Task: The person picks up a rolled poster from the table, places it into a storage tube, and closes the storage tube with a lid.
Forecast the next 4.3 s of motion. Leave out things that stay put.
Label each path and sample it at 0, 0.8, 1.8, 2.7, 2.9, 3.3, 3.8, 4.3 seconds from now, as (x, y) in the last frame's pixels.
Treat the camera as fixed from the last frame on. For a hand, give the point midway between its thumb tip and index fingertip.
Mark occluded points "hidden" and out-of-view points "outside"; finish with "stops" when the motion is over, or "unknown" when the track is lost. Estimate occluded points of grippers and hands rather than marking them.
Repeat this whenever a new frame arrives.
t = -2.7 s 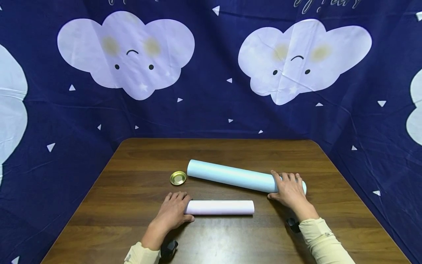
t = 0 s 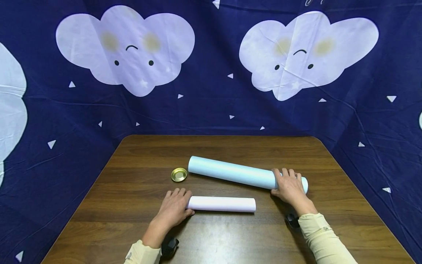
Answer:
white rolled poster: (213, 203) (213, 202) (207, 198) (200, 196) (198, 195) (195, 194) (193, 193) (189, 192)
light blue storage tube: (248, 175) (248, 176) (250, 172) (254, 167) (255, 167) (256, 164) (258, 162) (261, 162)
left hand: (192, 206) (192, 206) (186, 202) (179, 199) (177, 198) (174, 197) (172, 196) (167, 194)
right hand: (274, 181) (273, 181) (277, 178) (283, 173) (284, 172) (286, 170) (288, 167) (293, 167)

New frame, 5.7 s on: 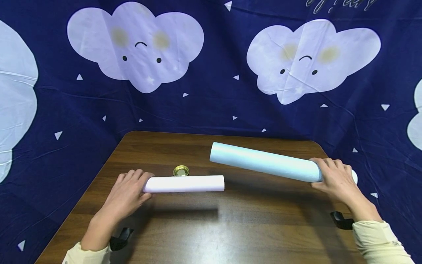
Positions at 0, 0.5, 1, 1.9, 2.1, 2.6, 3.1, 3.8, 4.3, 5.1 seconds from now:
white rolled poster: (173, 184) (167, 181) (162, 178) (160, 175) (161, 174) (162, 174) (167, 173) (169, 173) (173, 174) (181, 175)
light blue storage tube: (282, 166) (288, 168) (293, 170) (294, 175) (293, 175) (291, 176) (290, 177) (288, 179) (284, 179) (281, 178)
left hand: (153, 186) (147, 184) (143, 182) (140, 179) (140, 179) (141, 177) (144, 176) (148, 177) (149, 177) (158, 176)
right hand: (314, 172) (320, 175) (324, 177) (326, 180) (326, 181) (324, 181) (322, 182) (319, 182) (316, 182) (312, 181)

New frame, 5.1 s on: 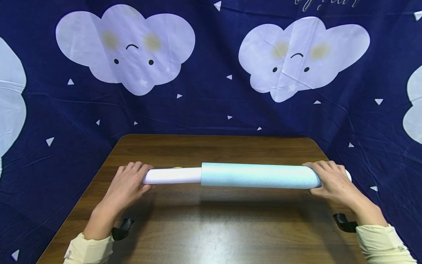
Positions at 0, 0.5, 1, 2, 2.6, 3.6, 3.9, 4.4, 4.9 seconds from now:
white rolled poster: (175, 176) (181, 175) (188, 176) stops
light blue storage tube: (276, 176) (275, 176) (273, 177) (268, 176) (265, 176) stops
left hand: (152, 178) (158, 177) (164, 177) (171, 176) (175, 177) (182, 177) (185, 178) stops
right hand: (307, 178) (307, 178) (305, 179) (299, 178) (297, 177) stops

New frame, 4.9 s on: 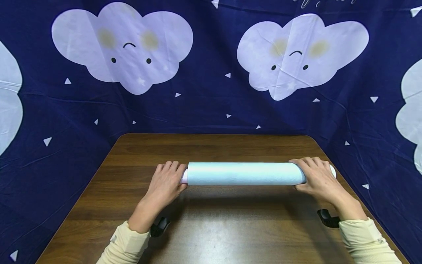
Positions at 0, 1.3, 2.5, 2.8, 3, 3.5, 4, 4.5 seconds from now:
white rolled poster: (185, 176) (182, 176) (176, 175) stops
left hand: (186, 177) (182, 177) (162, 175) stops

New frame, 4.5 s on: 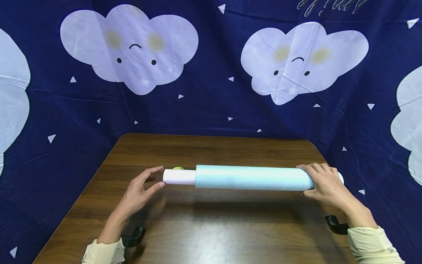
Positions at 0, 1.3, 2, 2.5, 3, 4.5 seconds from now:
white rolled poster: (180, 177) (181, 179) (182, 179) (187, 180) (191, 180) hidden
left hand: (163, 176) (166, 178) (173, 179) (181, 180) (191, 179) (190, 173)

